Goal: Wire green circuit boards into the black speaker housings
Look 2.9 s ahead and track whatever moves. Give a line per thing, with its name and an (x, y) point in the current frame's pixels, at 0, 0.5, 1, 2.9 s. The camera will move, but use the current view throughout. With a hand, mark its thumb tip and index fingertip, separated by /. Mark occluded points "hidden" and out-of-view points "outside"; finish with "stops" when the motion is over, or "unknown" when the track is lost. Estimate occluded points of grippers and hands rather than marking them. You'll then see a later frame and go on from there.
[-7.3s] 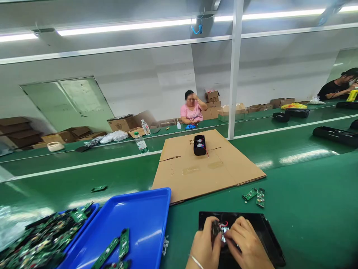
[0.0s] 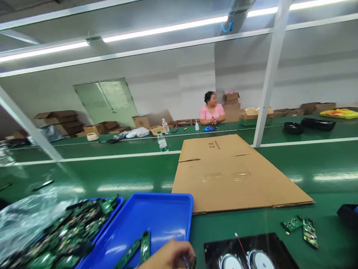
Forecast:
green circuit board: (189, 263) outside outside (197, 263)
left hand: outside outside outside outside/(196, 247)

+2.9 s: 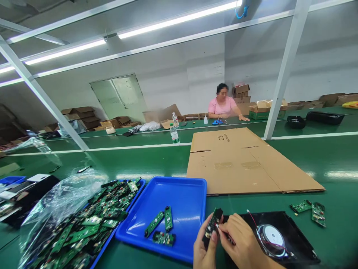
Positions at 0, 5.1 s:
green circuit board: (213, 227) (231, 240)
left hand: (214, 231)/(211, 216) (235, 241)/(240, 236)
right hand: (223, 226)/(222, 236) (245, 239)/(241, 239)

